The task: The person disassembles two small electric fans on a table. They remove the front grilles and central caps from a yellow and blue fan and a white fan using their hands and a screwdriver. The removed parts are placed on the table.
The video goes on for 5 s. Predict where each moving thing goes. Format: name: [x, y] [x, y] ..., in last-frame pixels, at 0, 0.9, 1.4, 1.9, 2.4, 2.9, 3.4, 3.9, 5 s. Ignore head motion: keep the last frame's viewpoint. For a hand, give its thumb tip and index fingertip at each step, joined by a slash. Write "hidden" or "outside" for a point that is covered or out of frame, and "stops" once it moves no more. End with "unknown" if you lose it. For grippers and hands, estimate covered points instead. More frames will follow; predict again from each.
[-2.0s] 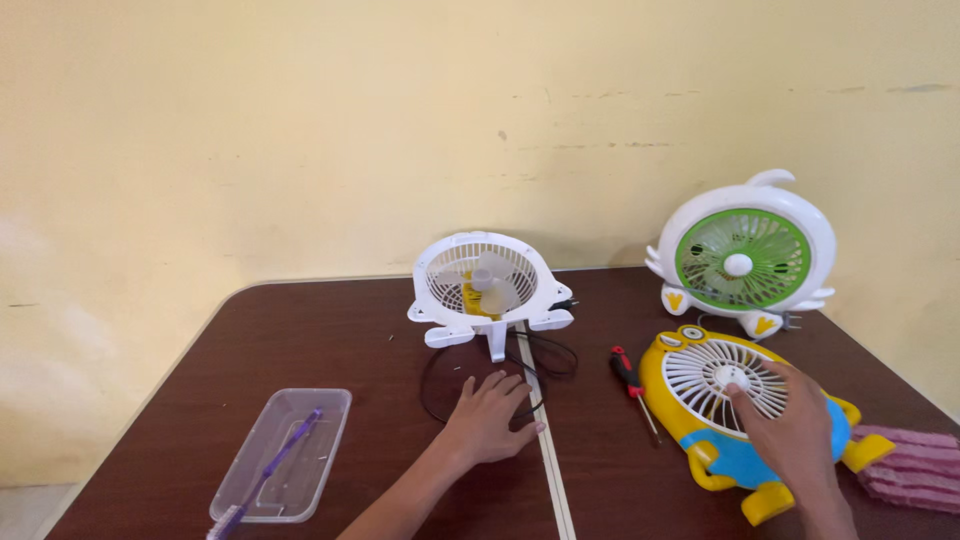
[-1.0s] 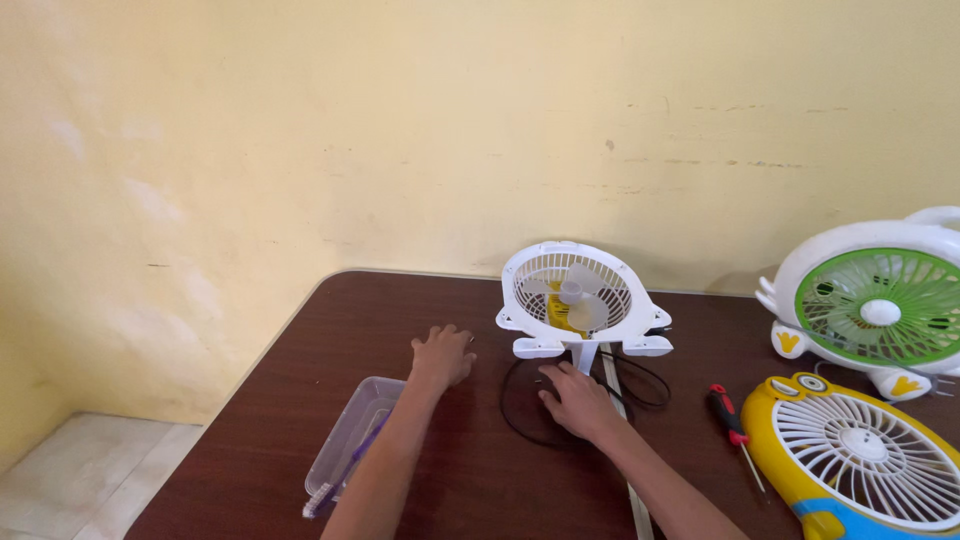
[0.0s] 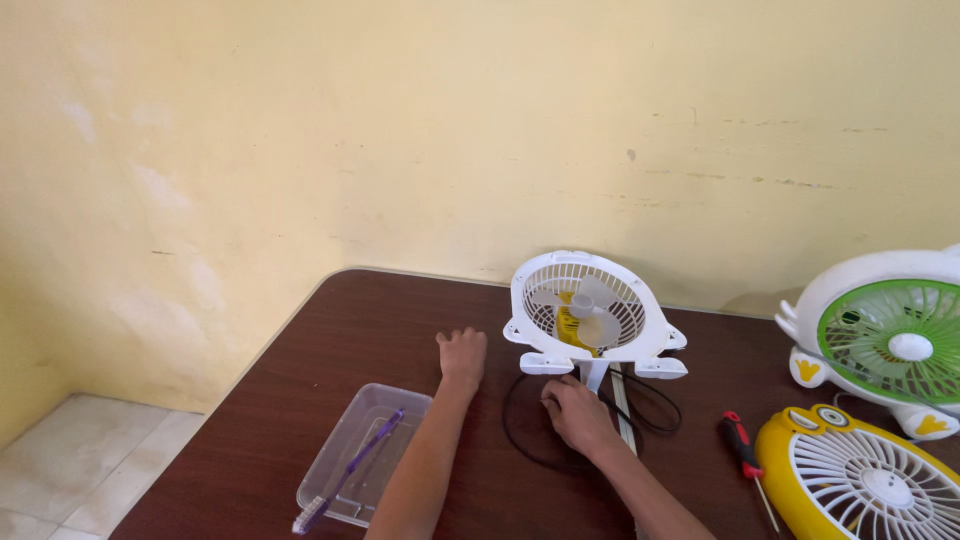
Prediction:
white fan body with blades: [586, 310] [586, 310] [586, 310] [586, 310] [586, 310] [586, 310] [586, 310] [586, 310] [596, 332]
small metal screw: [546, 397] [492, 409] [441, 412] [406, 416] hidden hidden hidden hidden hidden
left hand: [474, 351]/[477, 348] [399, 397]/[400, 396] [379, 416]/[384, 393] [371, 427]/[368, 388] [415, 405]/[396, 350] [558, 355]/[540, 309] [567, 383]/[560, 342] [547, 389]/[566, 354] [595, 393]/[614, 369]
right hand: [548, 404]/[547, 401] [495, 410]/[494, 405] [443, 417]/[442, 413] [404, 425]/[406, 420] [449, 408]/[452, 398] [617, 361]/[633, 328] [618, 406]/[636, 348] [614, 410]/[632, 354] outside

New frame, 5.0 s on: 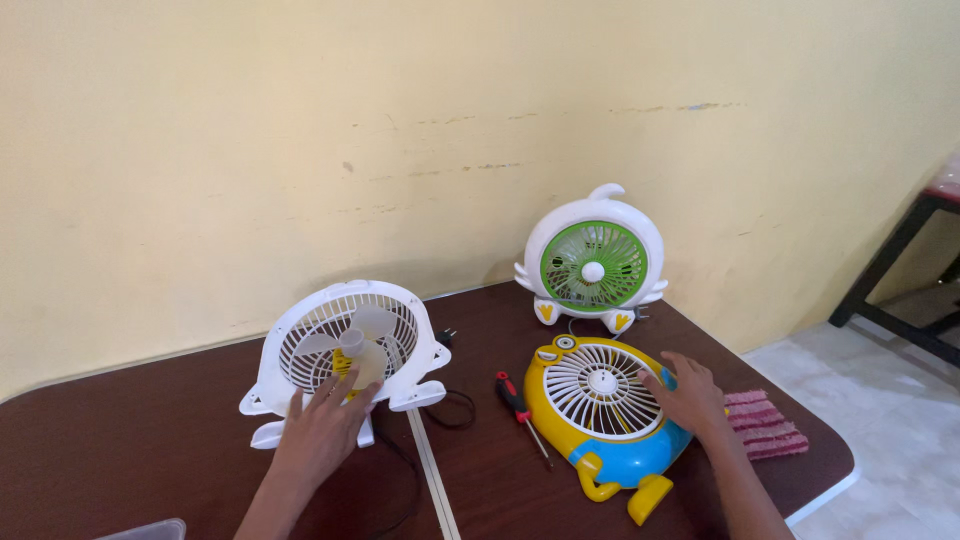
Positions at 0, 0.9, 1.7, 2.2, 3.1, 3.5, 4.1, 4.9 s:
white fan body with blades: [350, 349] [367, 339] [363, 349] [337, 353] [337, 340] [342, 335] [326, 333] [293, 346]
left hand: [366, 410]/[380, 378] [349, 442]/[371, 396] [345, 458]/[369, 414] [363, 480]/[346, 421] [367, 455]/[348, 412] [373, 439]/[352, 398] [370, 409]/[350, 375] [514, 399]/[489, 338]
right hand: [642, 375]/[667, 354] [418, 348]/[464, 300] [420, 365]/[432, 305] [385, 381]/[388, 318] [392, 385]/[398, 324] [442, 385]/[446, 326] [534, 374]/[547, 320] [604, 392]/[623, 352]

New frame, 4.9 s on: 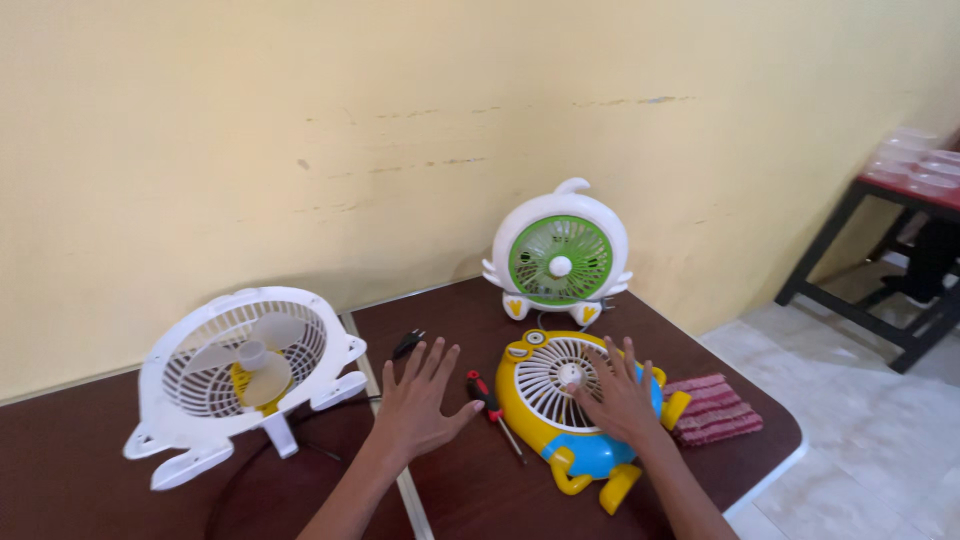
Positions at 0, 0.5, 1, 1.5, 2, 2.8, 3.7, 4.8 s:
yellow and blue fan cover: [578, 397] [571, 392] [569, 384] [568, 387] [568, 386] [570, 380] [548, 384] [399, 511]
white central fan cap: [570, 374] [570, 374] [570, 374] [570, 374] [570, 374] [564, 366] [551, 362] [408, 461]
left hand: [478, 407]/[451, 345] [540, 383]/[519, 336] [538, 366]/[521, 328] [518, 365]/[514, 338] [523, 348]/[519, 330] [527, 339]/[524, 317] [500, 339]/[494, 312] [331, 486]/[312, 453]
right hand: [572, 391]/[589, 350] [561, 389]/[574, 354] [554, 383]/[568, 352] [553, 381]/[566, 352] [554, 381]/[566, 353] [562, 372]/[572, 346] [552, 374]/[554, 346] [410, 484]/[404, 449]

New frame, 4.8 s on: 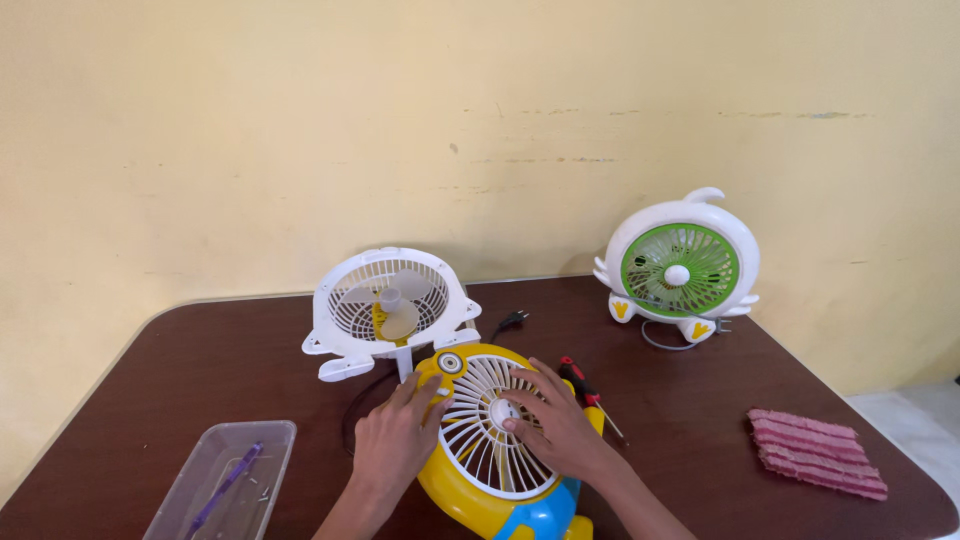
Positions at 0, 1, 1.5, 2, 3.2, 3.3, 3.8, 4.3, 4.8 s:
yellow and blue fan cover: [498, 435] [534, 457] [534, 456] [531, 453] stops
white central fan cap: [504, 411] [530, 434] [529, 436] [526, 433] [524, 434] [524, 434] [523, 432] stops
left hand: [446, 404]/[436, 376] [490, 457]/[474, 396] [501, 477]/[485, 421] stops
right hand: [506, 425]/[505, 396] [524, 454]/[536, 417] [519, 450]/[537, 425] [519, 448]/[537, 426] [516, 447]/[536, 429] [514, 445]/[533, 425] [512, 444]/[538, 427] [510, 446]/[539, 413] [503, 438]/[523, 419]

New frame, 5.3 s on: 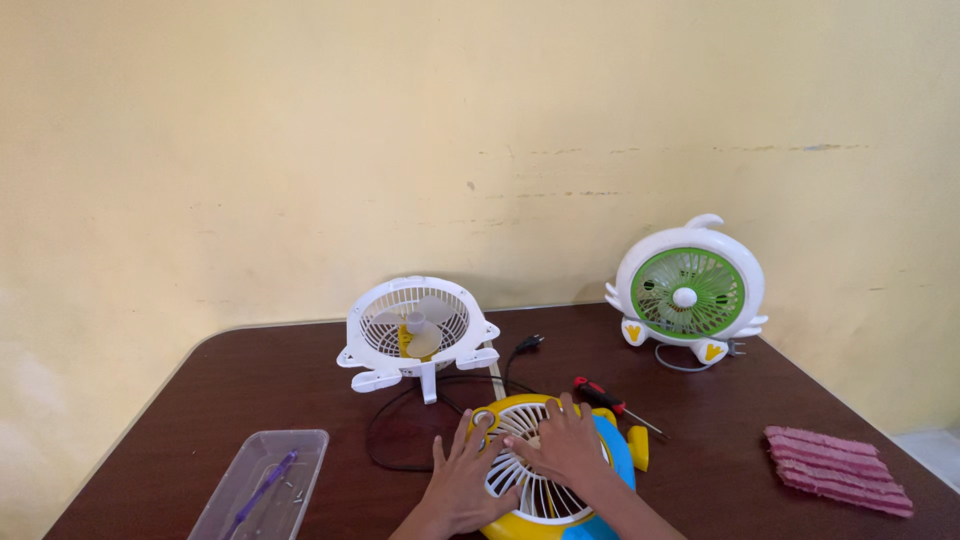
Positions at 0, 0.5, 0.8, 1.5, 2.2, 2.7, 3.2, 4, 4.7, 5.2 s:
right hand: [513, 446]/[552, 436] [517, 455]/[536, 435] [522, 459]/[541, 427] [524, 464]/[546, 443] [526, 462]/[540, 433] [524, 463]/[533, 417] [527, 463]/[535, 415] [536, 457]/[538, 423] [530, 460]/[534, 413] [530, 466]/[536, 413]

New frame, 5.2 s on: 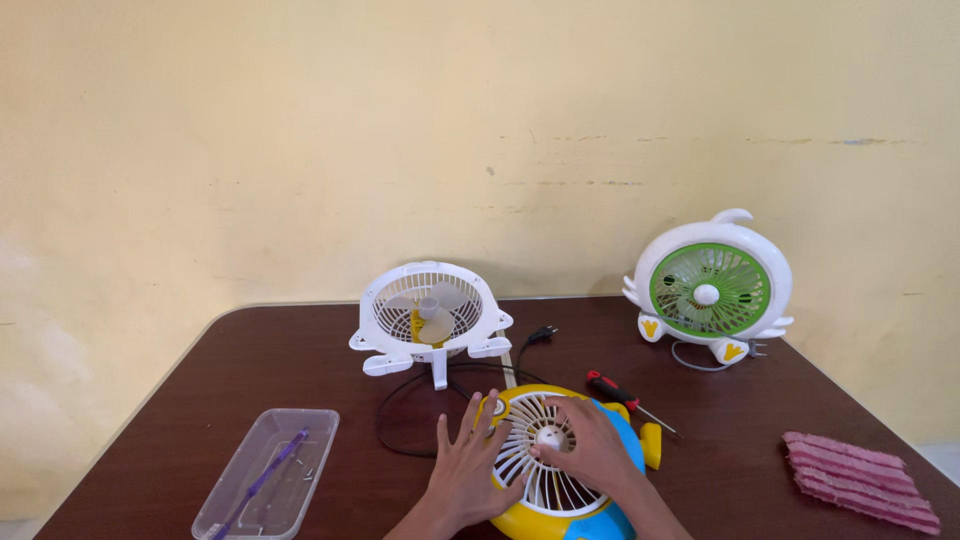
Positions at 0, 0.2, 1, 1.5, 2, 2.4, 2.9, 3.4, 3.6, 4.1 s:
white central fan cap: [549, 438] [551, 438] [552, 436] [548, 439] [551, 436] [551, 436] [554, 436] [552, 435] [552, 432] [652, 379]
right hand: [542, 453]/[550, 401] [547, 453]/[542, 407] [549, 455]/[549, 409] [548, 456]/[542, 404] [546, 453]/[546, 406] [544, 453]/[546, 406] [544, 452]/[552, 406] [540, 449]/[546, 414] [544, 442]/[549, 417] [645, 383]/[658, 365]

